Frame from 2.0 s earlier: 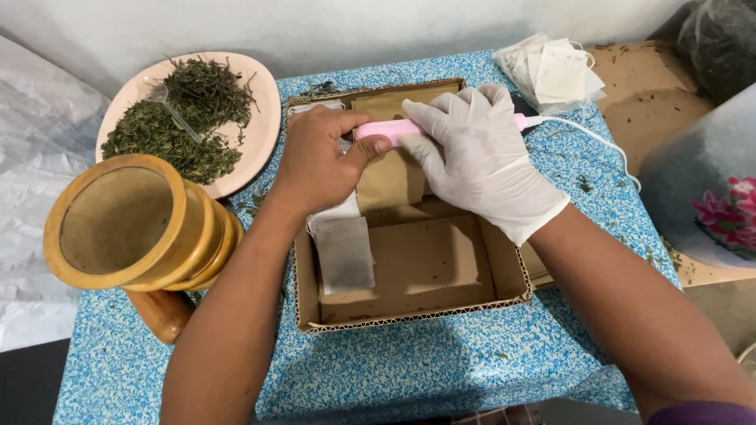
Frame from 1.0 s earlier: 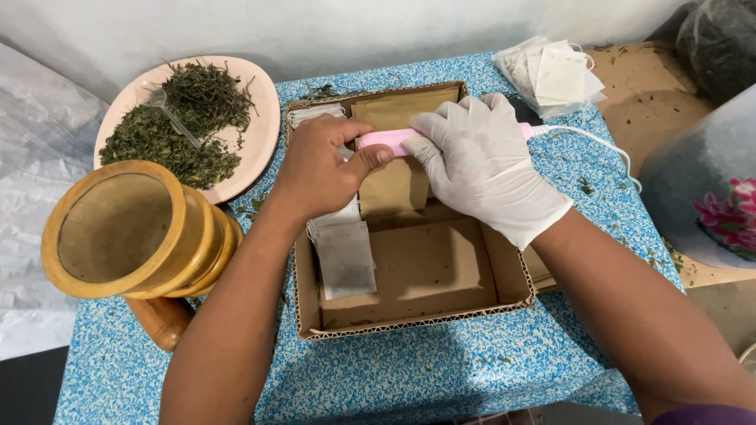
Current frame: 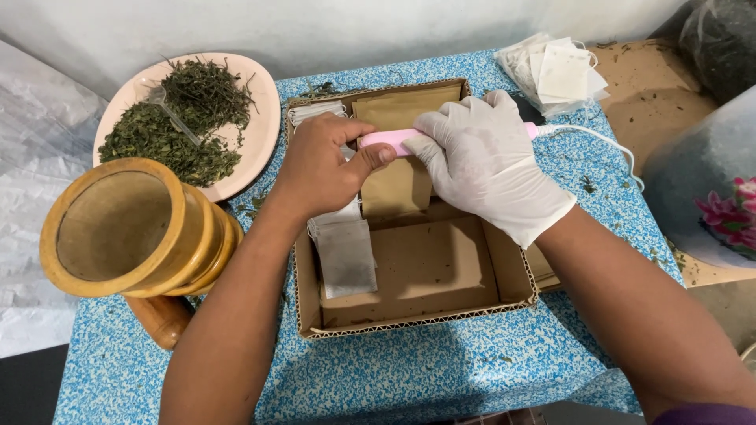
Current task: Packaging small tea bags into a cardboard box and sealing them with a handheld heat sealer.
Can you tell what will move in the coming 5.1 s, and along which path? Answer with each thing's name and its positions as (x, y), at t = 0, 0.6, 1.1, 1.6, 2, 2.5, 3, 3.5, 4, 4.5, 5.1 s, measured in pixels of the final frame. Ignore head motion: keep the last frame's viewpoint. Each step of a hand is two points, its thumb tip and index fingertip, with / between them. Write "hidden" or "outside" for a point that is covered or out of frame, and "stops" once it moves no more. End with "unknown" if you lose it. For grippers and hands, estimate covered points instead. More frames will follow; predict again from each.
pink handheld heat sealer: (431, 139) (431, 140) (431, 140) (431, 139) (434, 143) (435, 142) (441, 141) (455, 136) (466, 111) (469, 103) (477, 75)
brown kraft paper pouch: (396, 182) (396, 182) (396, 182) (396, 182) (402, 185) (404, 186) (405, 185) (415, 172) (409, 166) (403, 133) (406, 123)
left hand: (398, 148)/(383, 149) (397, 148)/(384, 152) (397, 150)/(385, 145) (397, 149)/(385, 145) (400, 156)/(371, 170) (402, 157)/(374, 166) (404, 159)/(388, 151) (407, 182)/(397, 123) (399, 170)/(390, 120) (380, 135)/(360, 87) (371, 117)/(347, 79)
right hand: (409, 136)/(427, 136) (408, 137)/(428, 136) (408, 138)/(423, 131) (410, 146)/(412, 119) (413, 147)/(440, 153) (413, 149)/(440, 150) (416, 151)/(438, 146) (436, 149)/(433, 128) (447, 133)/(448, 95) (450, 126)/(455, 100) (456, 104)/(474, 55)

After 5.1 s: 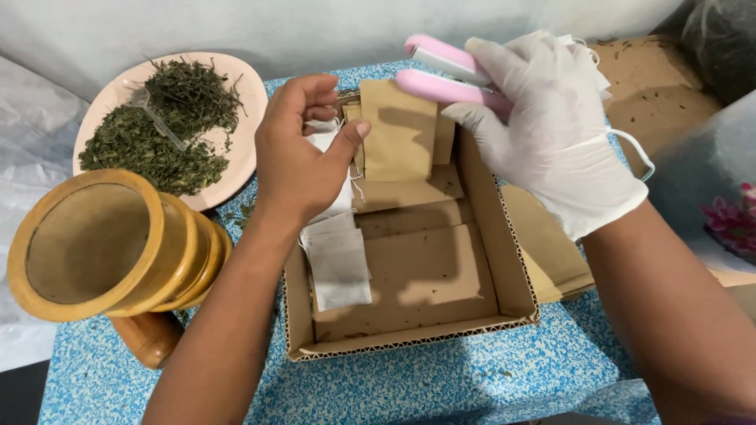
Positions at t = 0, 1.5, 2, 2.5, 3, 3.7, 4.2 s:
pink handheld heat sealer: (472, 83) (639, 231) (687, 223) (667, 233) (646, 242) stops
brown kraft paper pouch: (398, 130) (470, 118) (470, 118) (470, 118) (398, 130) (404, 130) (420, 154)
left hand: (361, 124)/(334, 85) (586, 214)/(588, 194) (585, 194)/(580, 165) (468, 145)/(472, 102) (377, 162)/(361, 142) (379, 162)/(361, 138) (382, 175)/(360, 161)
right hand: (451, 110)/(469, 58) (595, 250)/(637, 223) (610, 216)/(678, 212) (538, 185)/(561, 132) (418, 151)/(421, 139) (409, 179)/(423, 172) (425, 212)/(433, 194)

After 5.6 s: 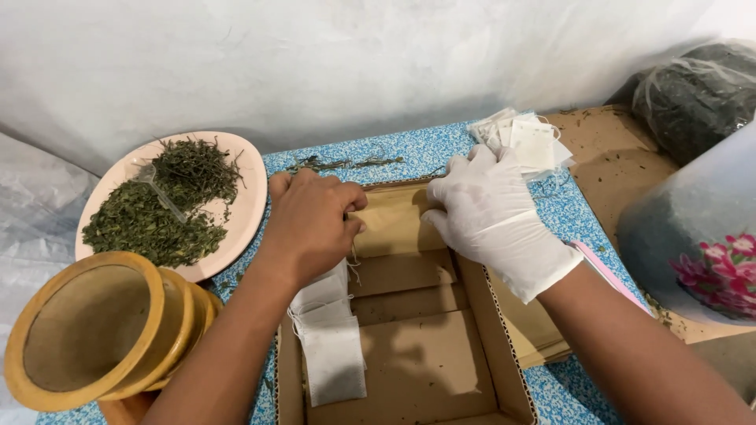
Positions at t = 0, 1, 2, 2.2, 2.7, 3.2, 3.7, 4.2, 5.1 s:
white tea bag: (334, 361) (334, 361) (335, 299) (338, 291) (343, 290) (338, 293) (330, 297) (332, 294) (333, 286)
left hand: (362, 223)/(360, 213) (329, 336)/(311, 319) (297, 266)/(301, 234) (294, 262)/(298, 231) (311, 264)/(331, 225) (313, 296)/(312, 256) (306, 288)/(303, 267) (302, 251)/(309, 239) (304, 256)/(302, 252)
right hand: (428, 212)/(428, 204) (383, 356)/(371, 338) (371, 348)/(377, 326) (363, 342)/(371, 321) (385, 301)/(387, 309) (384, 324)/(355, 327) (387, 325)/(342, 328) (392, 323)/(345, 318) (393, 327)/(343, 327)

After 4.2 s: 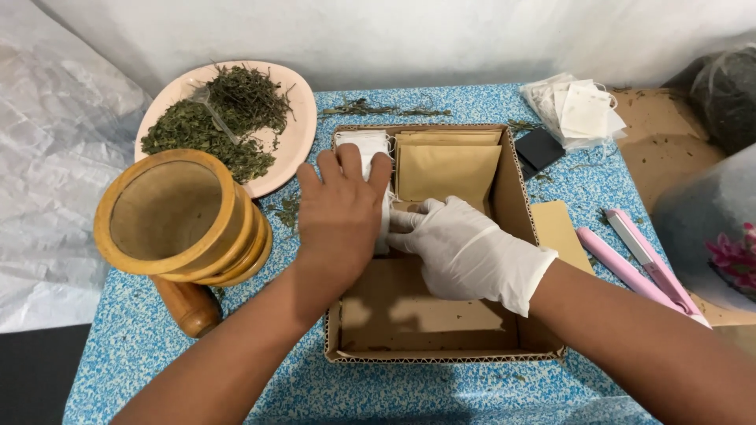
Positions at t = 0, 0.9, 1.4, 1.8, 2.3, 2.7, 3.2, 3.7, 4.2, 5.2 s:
white tea bag: (380, 222) (382, 215) (384, 218) (378, 220) (378, 220) (379, 221) (380, 220) (379, 223) (378, 226) (438, 187)
left hand: (357, 178)/(367, 166) (361, 181)/(360, 177) (360, 183)/(360, 178) (353, 199)/(359, 180) (356, 191)/(360, 182) (368, 201)/(382, 171) (372, 221)/(383, 177) (400, 238)/(405, 187) (365, 200)/(371, 208) (404, 179)/(425, 157)
right hand: (433, 257)/(385, 251) (432, 262)/(381, 260) (429, 256)/(397, 255) (407, 250)/(381, 263) (431, 248)/(416, 253) (421, 236)/(412, 246) (435, 231)/(423, 237) (466, 226)/(449, 216) (444, 232)/(433, 224) (469, 179)/(455, 108)

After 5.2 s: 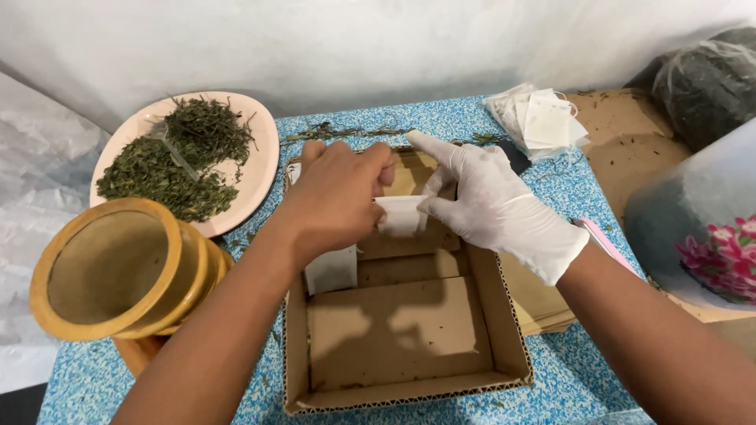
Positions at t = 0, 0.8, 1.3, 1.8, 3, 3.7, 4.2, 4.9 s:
pink handheld heat sealer: (605, 246) (618, 260) (626, 268) (623, 274) (432, 154) (452, 140) (448, 141) (450, 159)
white tea bag: (399, 215) (402, 208) (404, 204) (404, 204) (404, 204) (404, 204) (407, 210) (398, 195)
left hand: (362, 210)/(381, 186) (493, 240)/(476, 139) (649, 321)/(620, 205) (695, 343)/(625, 247) (357, 216)/(351, 191) (392, 206)/(391, 180) (385, 199)/(378, 192) (376, 186)/(364, 161)
right hand: (430, 205)/(410, 134) (472, 209)/(455, 165) (597, 265)/(615, 214) (614, 296)/(626, 249) (415, 176)/(433, 138) (419, 165)/(454, 111) (422, 165)/(453, 113) (441, 187)/(454, 129)

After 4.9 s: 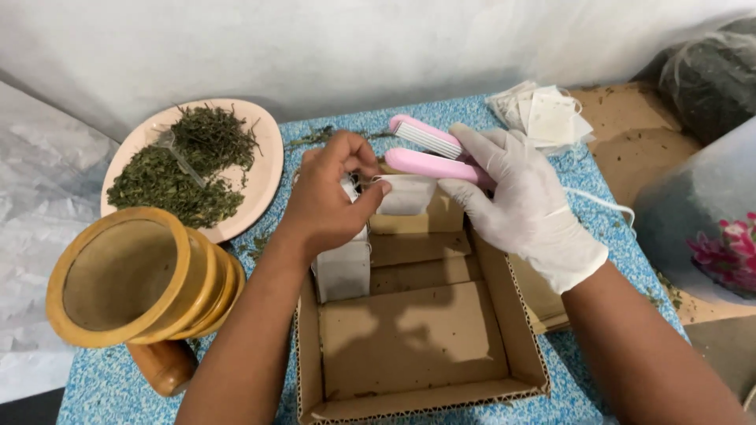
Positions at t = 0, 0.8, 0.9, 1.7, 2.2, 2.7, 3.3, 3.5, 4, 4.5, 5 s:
pink handheld heat sealer: (455, 158) (452, 167) (447, 172) (448, 177) (441, 182) (438, 189) stops
white tea bag: (404, 195) (399, 188) (399, 193) (396, 195) (396, 206) (397, 209) stops
left hand: (382, 187)/(369, 162) (378, 173)/(347, 159) (379, 176)/(345, 159) (384, 198)/(370, 187) (384, 200)/(374, 199) (384, 202)/(372, 198) (385, 205)/(370, 201) (385, 205)/(370, 201) (384, 204)/(369, 200) (384, 206)/(371, 199) (395, 226)/(381, 179)
right hand: (446, 186)/(457, 128) (444, 192)/(451, 141) (438, 192)/(443, 145) (435, 194)/(437, 156) (435, 202)/(434, 158) (431, 208)/(432, 167) stops

